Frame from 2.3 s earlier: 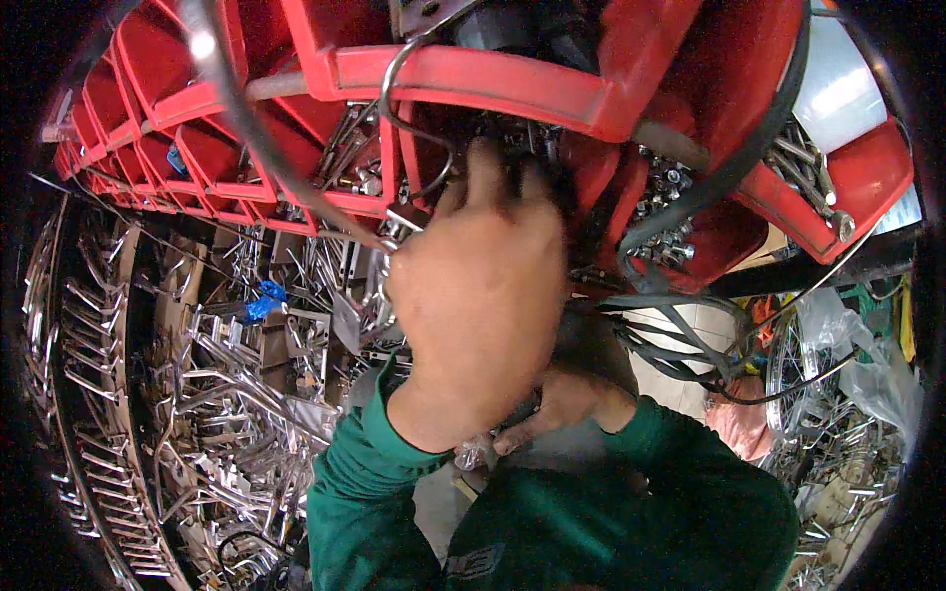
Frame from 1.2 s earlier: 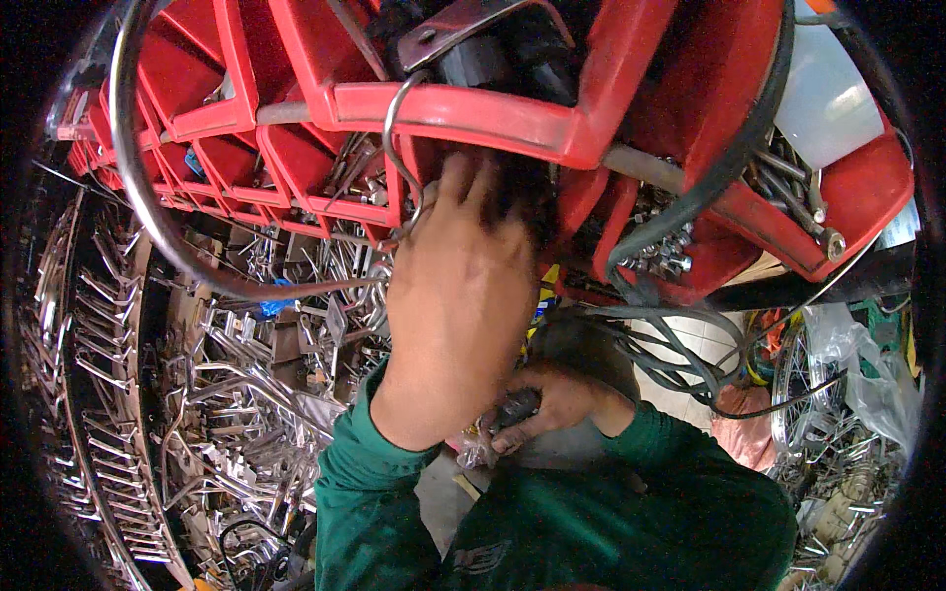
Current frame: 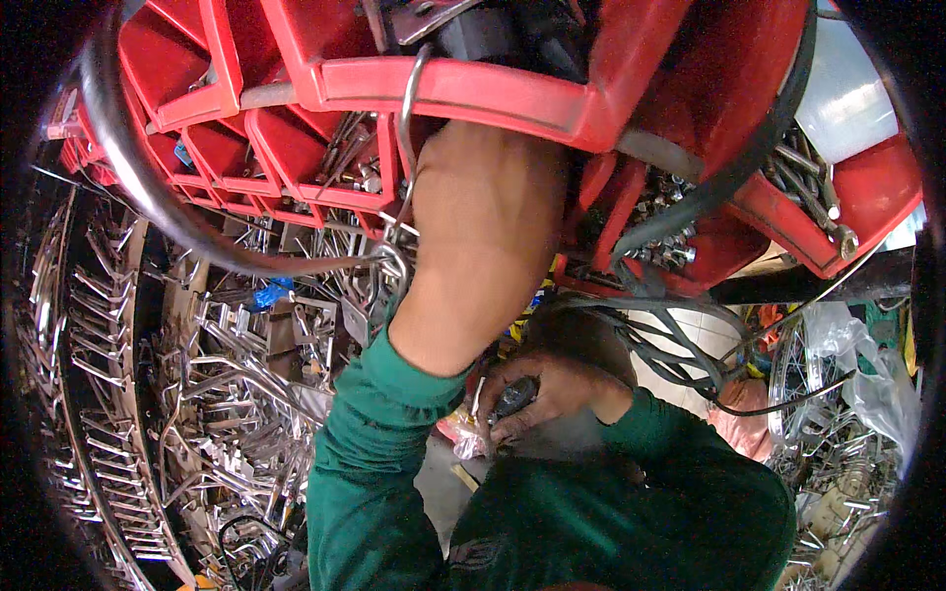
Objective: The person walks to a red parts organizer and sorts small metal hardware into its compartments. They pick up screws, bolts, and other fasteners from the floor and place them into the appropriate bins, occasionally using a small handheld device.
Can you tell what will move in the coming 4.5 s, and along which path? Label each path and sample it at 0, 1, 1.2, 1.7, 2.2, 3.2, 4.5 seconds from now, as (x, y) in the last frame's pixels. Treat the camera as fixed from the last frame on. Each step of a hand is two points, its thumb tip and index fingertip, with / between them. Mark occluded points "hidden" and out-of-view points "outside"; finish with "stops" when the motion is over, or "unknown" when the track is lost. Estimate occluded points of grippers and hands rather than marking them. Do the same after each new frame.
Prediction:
small black handheld device: (516, 396) (538, 351) (528, 353) (536, 353) (538, 355) hidden (530, 342)
red round horn in plastic wrap with barcode bracket: (466, 430) (486, 423) (485, 429) (496, 427) (505, 423) (504, 423) (481, 409)
left hand: (534, 179)/(529, 154) (507, 256)/(507, 225) (501, 254)/(510, 206) (528, 250)/(504, 183) (533, 244)/(534, 177) (531, 253)/(519, 175) (311, 590)/(237, 516)
right hand: (496, 441)/(482, 422) (510, 395)/(503, 364) (496, 397)/(488, 359) (501, 386)/(499, 338) (498, 394)/(491, 354) (504, 392)/(485, 344) (503, 380)/(497, 355)

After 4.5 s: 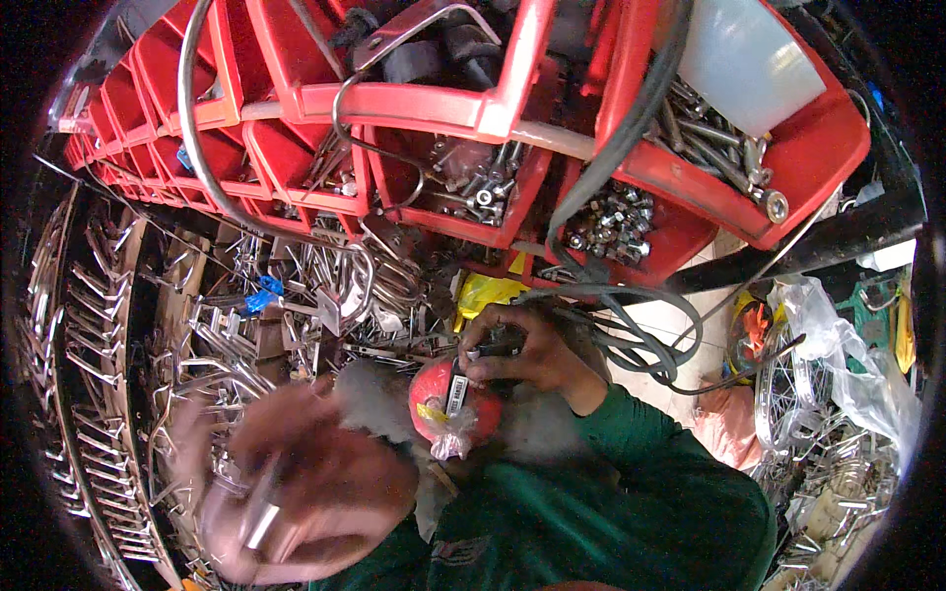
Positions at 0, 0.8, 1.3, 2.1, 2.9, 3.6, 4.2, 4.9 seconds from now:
small black handheld device: (501, 341) (508, 325) (515, 332) (513, 340) (505, 337) (501, 335) (502, 331) (510, 312)
red round horn in plastic wrap with barcode bracket: (454, 405) (471, 422) (456, 404) (448, 404) (449, 400) (449, 403) (453, 404) (457, 403)
left hand: (262, 525)/(208, 451) (476, 383)/(456, 345) (409, 328)/(408, 322) (368, 112)/(387, 95) (324, 187)/(339, 151) (363, 207)/(357, 155) (382, 205)/(364, 169) (383, 192)/(371, 150)
right hand: (475, 377)/(470, 353) (488, 348)/(488, 319) (488, 354)/(496, 322) (488, 367)/(498, 334) (483, 373)/(487, 340) (480, 368)/(483, 338) (479, 363)/(481, 332) (504, 340)/(497, 311)

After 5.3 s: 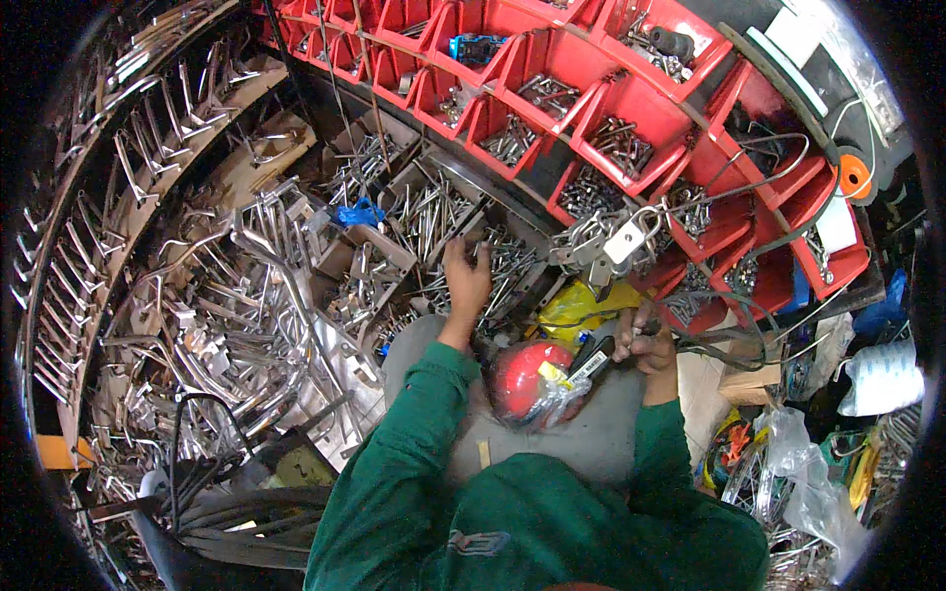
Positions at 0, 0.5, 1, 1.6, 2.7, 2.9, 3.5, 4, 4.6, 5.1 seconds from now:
small black handheld device: (646, 328) (627, 363) (636, 374) (648, 369) (634, 367) (617, 370) (604, 366) (606, 364) (599, 355) (578, 358)
left hand: (482, 246)/(475, 235) (509, 126)/(510, 110) (528, 84)/(508, 49) (522, 74)/(503, 40) (523, 257)/(515, 252) (512, 251)/(503, 244) (504, 253)/(500, 254) (506, 282)/(502, 273) (472, 290)/(473, 283) (490, 292)/(488, 285)
right hand: (634, 350)/(637, 324) (615, 399)/(608, 364) (624, 410)/(585, 371) (653, 346)/(640, 357) (644, 370)/(642, 354) (603, 411)/(581, 345) (594, 406)/(567, 357) (594, 405)/(567, 361) (585, 390)/(563, 362) (563, 389)/(548, 349)

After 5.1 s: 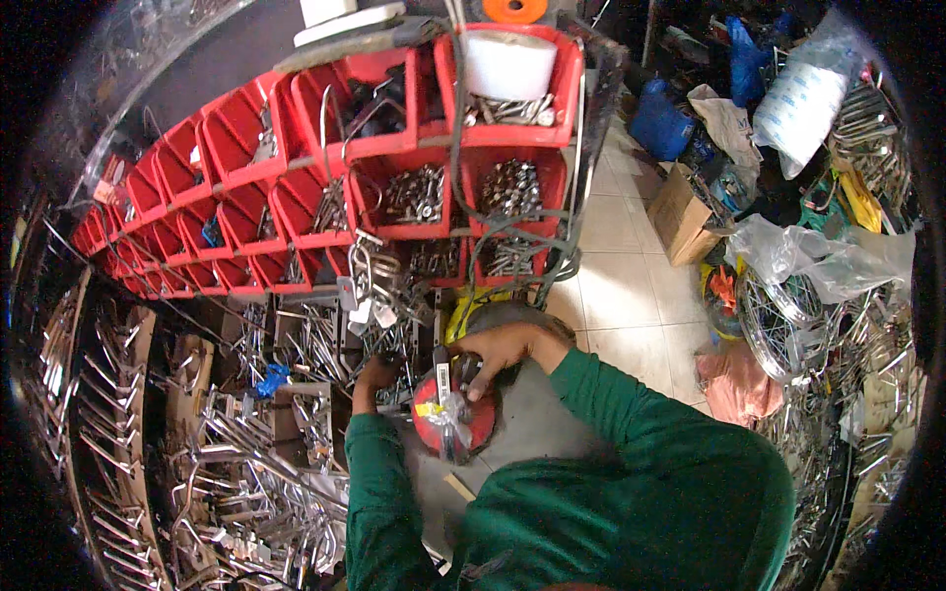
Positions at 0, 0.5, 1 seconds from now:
left hand: (404, 363)/(402, 358) (409, 366)/(411, 360) (374, 375)/(371, 375)

